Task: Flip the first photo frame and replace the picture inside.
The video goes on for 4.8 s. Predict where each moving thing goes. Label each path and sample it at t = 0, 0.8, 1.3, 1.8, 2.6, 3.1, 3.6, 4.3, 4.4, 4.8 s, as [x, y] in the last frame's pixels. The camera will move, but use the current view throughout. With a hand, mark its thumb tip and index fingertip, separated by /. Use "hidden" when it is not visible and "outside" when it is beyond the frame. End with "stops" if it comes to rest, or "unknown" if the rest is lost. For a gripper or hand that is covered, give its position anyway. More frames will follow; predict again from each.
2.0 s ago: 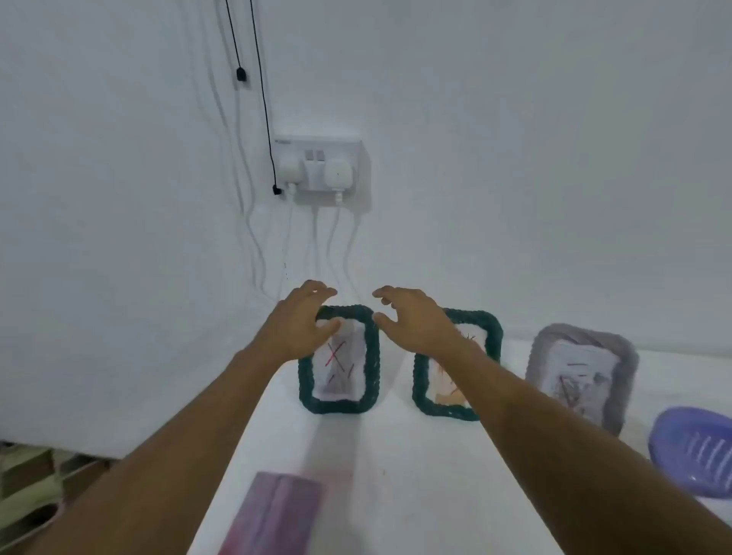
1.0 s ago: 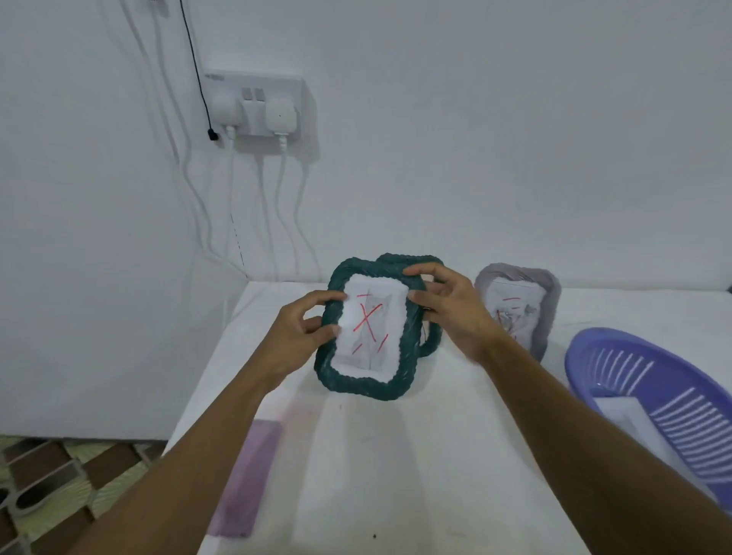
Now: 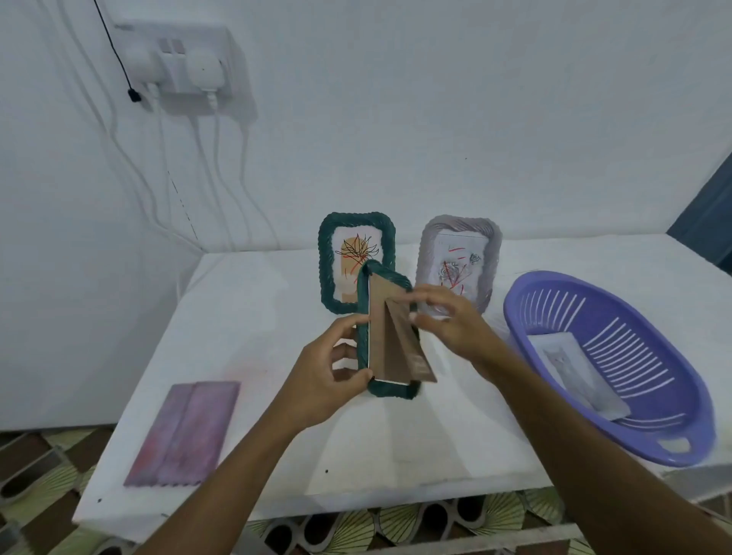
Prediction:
green woven photo frame: [387, 330] [392, 397] stops
brown cardboard frame backing: [392, 331] [390, 396] [393, 398] [393, 399] [393, 396] stops
left hand: [375, 370]/[373, 319] [359, 434]/[352, 375] [359, 349]/[358, 324] [361, 343]/[359, 321] [353, 351]/[352, 330] [369, 462]/[366, 434] [370, 458]/[367, 440] [369, 459]/[367, 443] [368, 455]/[366, 437] [422, 408]/[393, 370]
right hand: [409, 313]/[399, 298] [407, 401]/[407, 374] [415, 348]/[410, 331] [413, 348]/[412, 327] [426, 352]/[424, 329] [432, 456]/[430, 423] [433, 459]/[427, 434] [433, 460]/[427, 440] [435, 454]/[429, 436] [434, 386]/[424, 380]

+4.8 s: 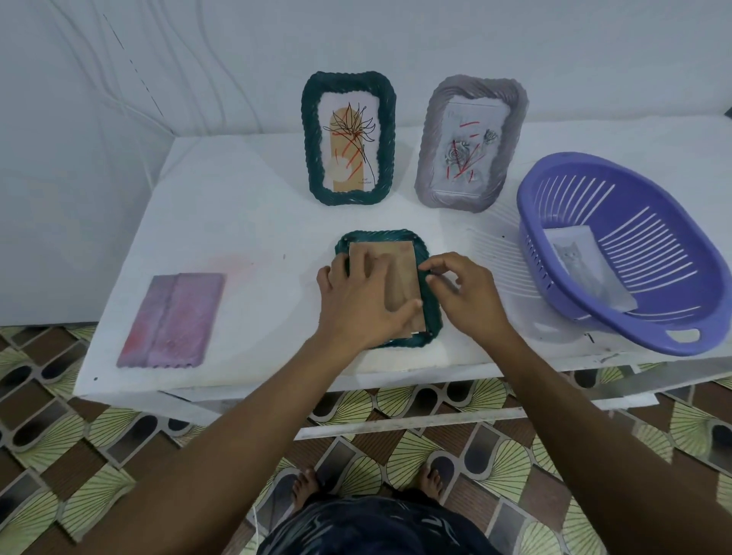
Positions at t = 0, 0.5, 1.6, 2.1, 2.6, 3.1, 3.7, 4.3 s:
brown cardboard frame backing: [387, 285] [382, 275] [268, 293] stops
white paper picture: hidden hidden [381, 287] [372, 285] [372, 255] [485, 252] [521, 272] [524, 279]
gray cat picture: [588, 269] [588, 269] [588, 269] [588, 269] [588, 269] [588, 269] [588, 269] [608, 277]
left hand: [416, 300]/[388, 263] [402, 291]/[377, 251] [356, 287]/[343, 256] [362, 290]/[344, 257] [345, 255]/[357, 238] [462, 256]/[466, 227] [529, 286]/[506, 250] [541, 219]/[532, 194]
right hand: [431, 279]/[421, 273] [435, 273]/[424, 262] [425, 289]/[416, 268] [425, 287]/[417, 267] [444, 261]/[438, 241] [554, 235]/[544, 216] [550, 235]/[543, 215] [577, 239]/[576, 224]

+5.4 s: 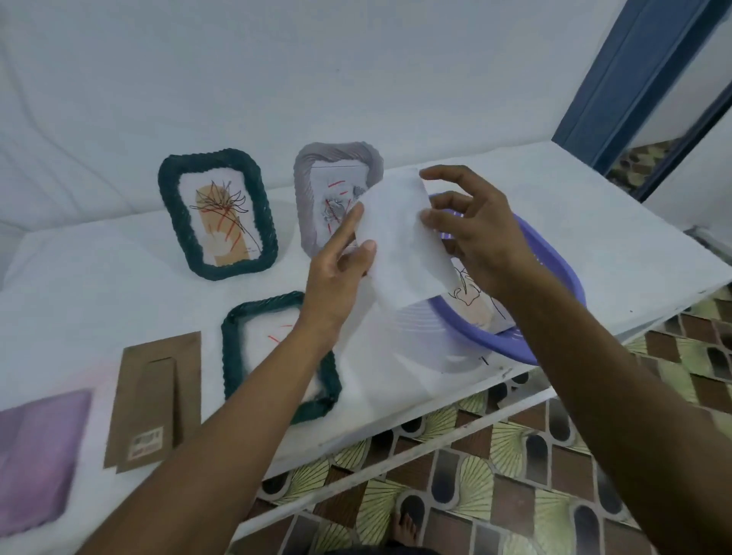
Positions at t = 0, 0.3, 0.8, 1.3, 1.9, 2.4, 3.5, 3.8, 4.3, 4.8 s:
brown cardboard frame backing: [154, 399] [154, 399] [154, 399] [154, 399] [154, 399] [154, 399] [238, 343] [272, 345] [274, 350] [277, 353]
gray cat picture: [406, 240] [299, 309] [278, 360] [276, 356] [275, 354] [271, 355] [281, 370] hidden hidden hidden
left hand: [374, 241]/[362, 205] [268, 296]/[270, 275] [252, 358]/[249, 339] [243, 357]/[238, 332] [242, 353]/[237, 325] [232, 353]/[223, 315] [246, 348]/[209, 311] [234, 336]/[227, 314] [235, 348]/[230, 323] [238, 354]/[236, 333]
right hand: [423, 216]/[422, 179] [332, 284]/[325, 273] [303, 346]/[301, 331] [299, 344]/[298, 321] [297, 340]/[296, 317] [297, 341]/[295, 319] [262, 312]/[257, 297] [296, 305]/[289, 297] [293, 313]/[286, 304] [295, 326]/[288, 315]

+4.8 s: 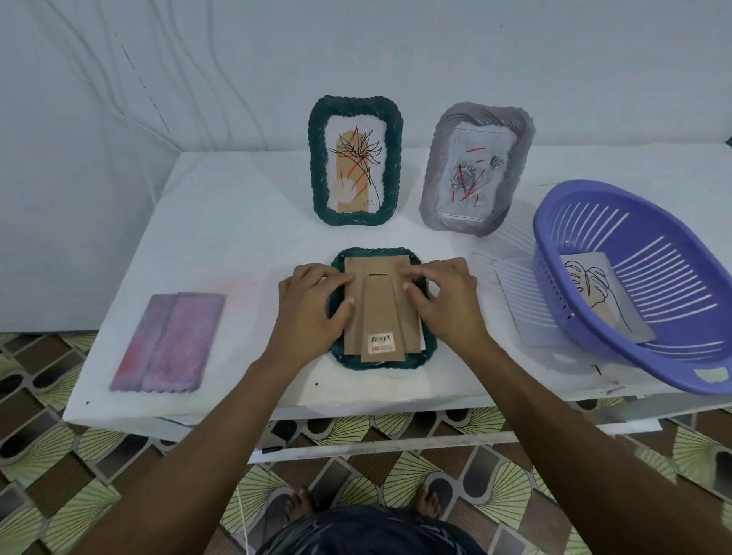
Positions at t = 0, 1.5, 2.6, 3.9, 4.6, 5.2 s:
left hand: [351, 297]/[350, 278] [338, 319]/[349, 288] [336, 338]/[349, 296] [338, 337]/[350, 289] [344, 318]/[346, 289] [344, 311]/[345, 284]
right hand: [405, 284]/[400, 272] [418, 322]/[404, 294] [421, 338]/[404, 299] [413, 340]/[399, 297] [368, 297]/[382, 276] [391, 289]/[397, 270]

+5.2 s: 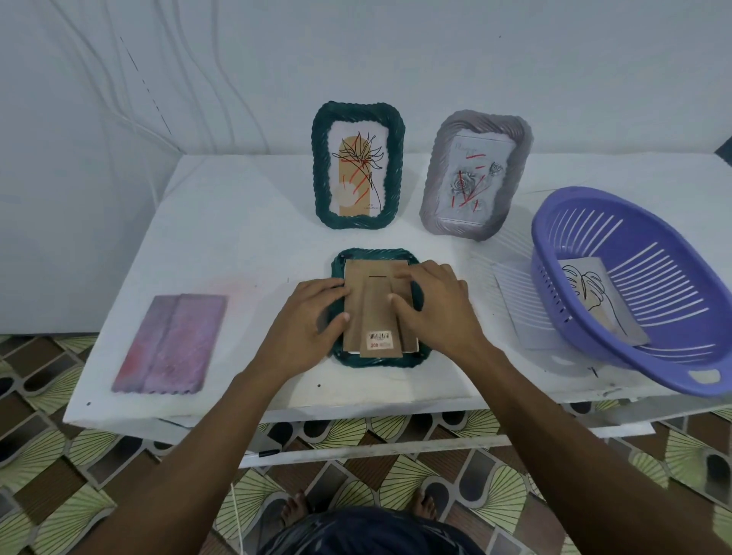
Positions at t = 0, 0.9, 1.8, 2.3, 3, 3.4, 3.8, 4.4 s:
green woven photo frame: [379, 308] [379, 308] [379, 307] [378, 305] [345, 308] [342, 301] [263, 277] [353, 298]
brown cardboard frame backing: [379, 306] [379, 306] [379, 306] [378, 305] [344, 304] [342, 298] hidden hidden
gray cat picture: hidden hidden hidden hidden hidden hidden [264, 275] [353, 297]
left hand: [346, 313]/[347, 287] [350, 272]/[351, 258] [354, 356]/[351, 325] [349, 345]/[350, 330] [397, 330]/[390, 296] [405, 328]/[396, 300] [252, 272]/[257, 239] [314, 320]/[314, 276]
right hand: [393, 292]/[398, 273] [402, 271]/[402, 258] [413, 360]/[411, 329] [412, 345]/[414, 327] [422, 317]/[417, 299] [423, 317]/[419, 296] [353, 287]/[345, 268] [384, 299]/[387, 274]

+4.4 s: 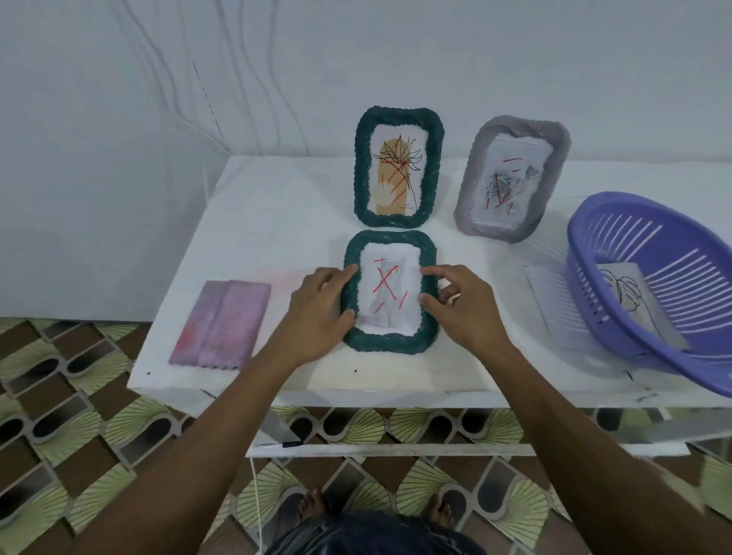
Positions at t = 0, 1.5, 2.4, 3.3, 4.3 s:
gray cat picture: [389, 289] [390, 299] [396, 298] [398, 303] [390, 298]
pink-purple cloth: [221, 324] [363, 281] [370, 296] [386, 280] [344, 322]
left hand: [352, 308]/[352, 268] [369, 279]/[377, 263] [381, 308]/[395, 297] [391, 286]/[398, 277] [350, 323]/[367, 312]
right hand: [419, 293]/[422, 269] [423, 304]/[423, 285] stops

